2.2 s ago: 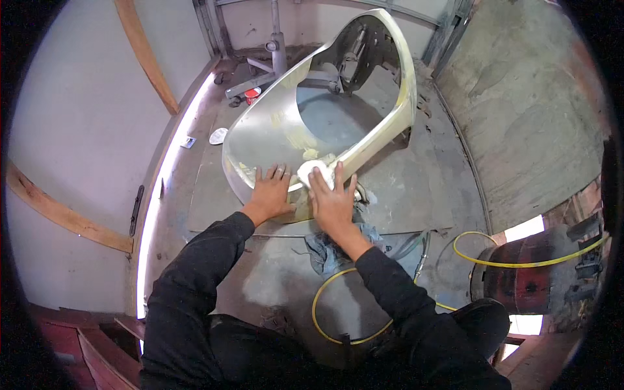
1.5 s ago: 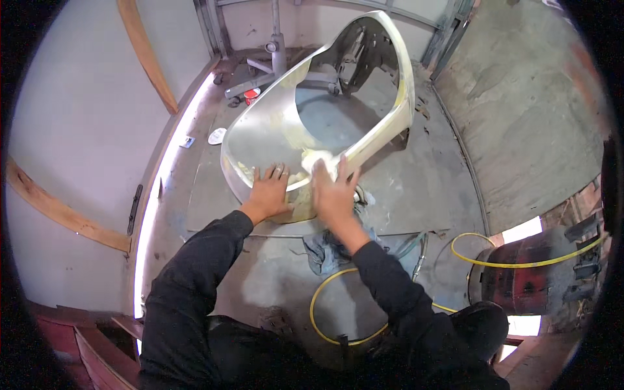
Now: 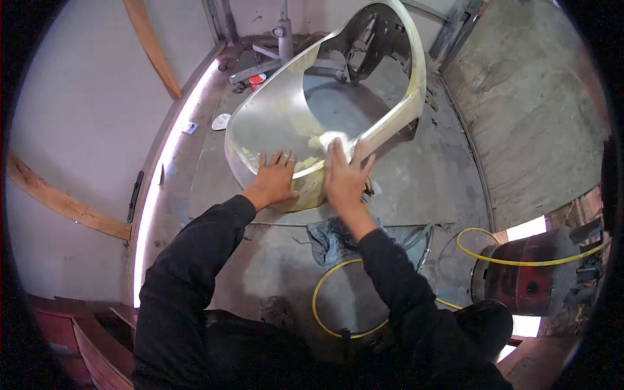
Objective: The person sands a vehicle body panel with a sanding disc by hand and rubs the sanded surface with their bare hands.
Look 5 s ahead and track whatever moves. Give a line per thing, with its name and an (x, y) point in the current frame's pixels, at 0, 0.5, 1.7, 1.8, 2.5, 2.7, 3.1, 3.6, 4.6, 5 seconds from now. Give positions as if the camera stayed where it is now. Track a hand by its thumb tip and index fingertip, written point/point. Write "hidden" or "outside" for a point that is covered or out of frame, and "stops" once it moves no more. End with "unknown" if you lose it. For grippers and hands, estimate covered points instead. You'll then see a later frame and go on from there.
white round sanding disc: (335, 145) (318, 158) (324, 153) (310, 165) (312, 170) (325, 152) (322, 153) (332, 146) (342, 146) (323, 166)
right hand: (329, 165)/(333, 146) (314, 176)/(315, 157) (320, 168)/(326, 150) (311, 181)/(315, 163) (310, 184)/(315, 165) (320, 166)/(324, 149) (316, 176)/(319, 158) (324, 170)/(325, 149) (329, 175)/(331, 153) (326, 185)/(323, 164)

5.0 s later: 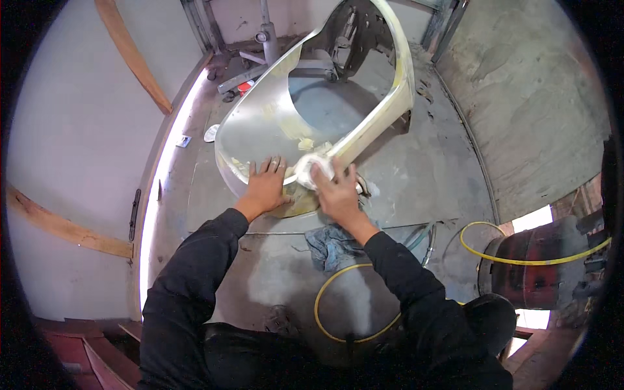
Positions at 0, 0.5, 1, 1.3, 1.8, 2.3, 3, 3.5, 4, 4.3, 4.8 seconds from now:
white round sanding disc: (314, 171) (330, 159) (333, 160) (338, 152) (323, 161) (306, 178) (307, 167) (317, 157) (341, 140) (321, 155) (330, 147)
right hand: (320, 190)/(314, 169) (319, 188)/(317, 166) (324, 187)/(319, 167) (328, 180)/(326, 157) (323, 185)/(317, 164) (316, 192)/(309, 172) (318, 182)/(316, 162) (318, 180)/(315, 160) (320, 172)/(320, 154) (313, 181)/(311, 165) (316, 176)/(317, 158)

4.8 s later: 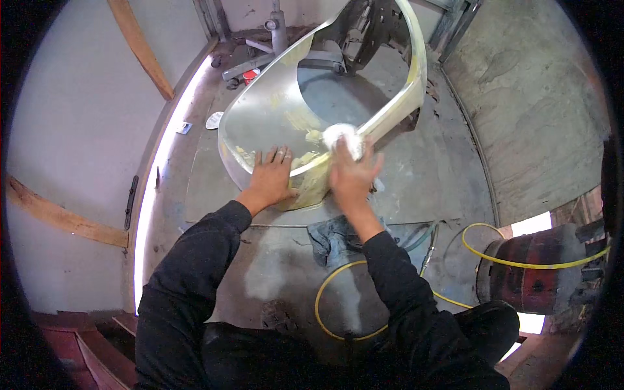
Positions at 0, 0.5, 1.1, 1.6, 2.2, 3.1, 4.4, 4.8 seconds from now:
white round sanding disc: (342, 140) (344, 138) (310, 161) (323, 155) (360, 134) (333, 164) (327, 167) (360, 143)
left hand: (293, 194)/(288, 152) (295, 195)/(290, 151) (296, 194)/(290, 151) (296, 194)/(290, 151) (299, 194)/(295, 152) (303, 194)/(303, 155) (311, 188)/(305, 154) (310, 191)/(304, 155)
right hand: (327, 169)/(329, 150) (331, 166)/(333, 146) (314, 182)/(314, 161) (319, 181)/(317, 162) (369, 143)/(366, 133) (334, 178)/(322, 159) (330, 181)/(325, 160) (340, 169)/(338, 146)

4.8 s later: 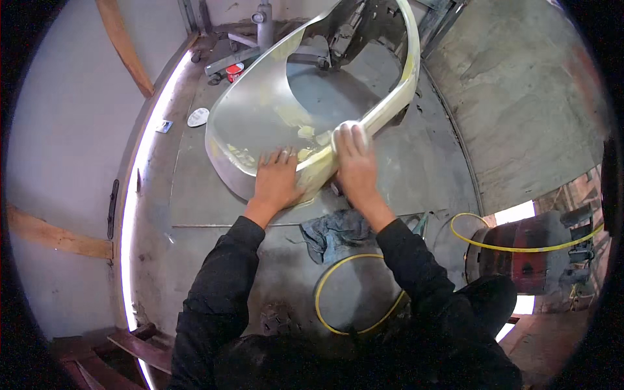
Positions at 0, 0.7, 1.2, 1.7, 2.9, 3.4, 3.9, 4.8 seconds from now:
white round sanding disc: (351, 137) (317, 157) (386, 100) (379, 106) (375, 114) (351, 134) (329, 146) (349, 136)
curved silver vehicle body panel with yellow filler: (370, 122) (357, 131) (361, 131) (353, 131) (347, 134) (345, 131) (351, 130) (354, 120)
left hand: (299, 188)/(291, 150) (294, 188)/(289, 149) (294, 188)/(288, 148) (293, 183)/(284, 157) (281, 189)/(287, 148) stops
right hand: (331, 163)/(329, 140) (322, 175)/(314, 149) (367, 128)/(360, 105) (370, 139)/(365, 111) (361, 149)/(361, 119) (349, 159)/(349, 128) (311, 183)/(328, 141) (334, 172)/(345, 129)

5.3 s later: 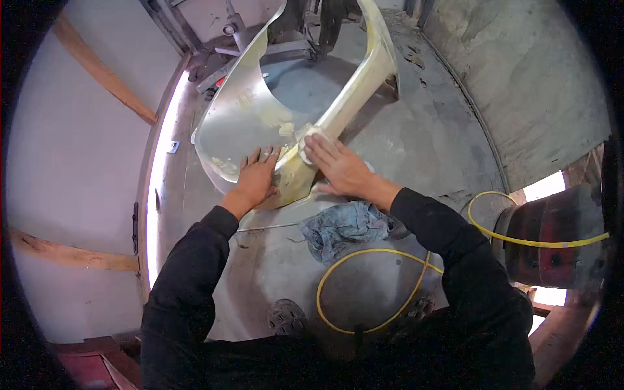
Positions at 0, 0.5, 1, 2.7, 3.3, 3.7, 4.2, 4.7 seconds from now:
white round sanding disc: (315, 145) (320, 147) (329, 138) (348, 99) (341, 114) (359, 92) (331, 132) (331, 132)
curved silver vehicle body panel with yellow filler: (337, 118) (337, 118) (338, 116) (323, 118) (316, 122) (324, 122) (322, 114) (321, 111)
left hand: (273, 192)/(277, 147) (274, 192)/(278, 147) (277, 190)/(280, 146) (320, 166)/(319, 124) (320, 168)/(317, 124) (321, 166)/(319, 124) (319, 164)/(316, 122) (315, 163)/(313, 124)
right hand: (316, 185)/(311, 139) (298, 181)/(318, 133) (303, 176)/(323, 132) (356, 130)/(335, 102) (348, 136)/(331, 108) (356, 123)/(341, 92) (344, 144)/(325, 114) (341, 148)/(324, 118)

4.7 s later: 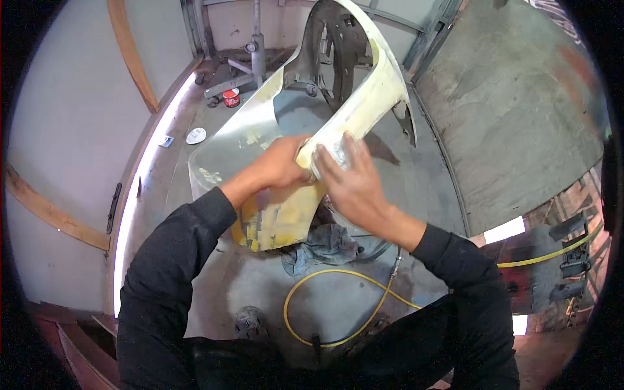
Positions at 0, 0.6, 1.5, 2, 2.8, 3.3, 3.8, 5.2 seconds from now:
white round sanding disc: (332, 156) (333, 153) (349, 132) (338, 145) (350, 131) (367, 110) (353, 127) (341, 142)
right hand: (337, 170)/(330, 144) (338, 162)/(334, 137) (344, 150)/(340, 124) (336, 161)/(326, 136) (341, 157)/(332, 134) (351, 142)/(347, 122) (347, 146)/(342, 124) (346, 151)/(339, 128)

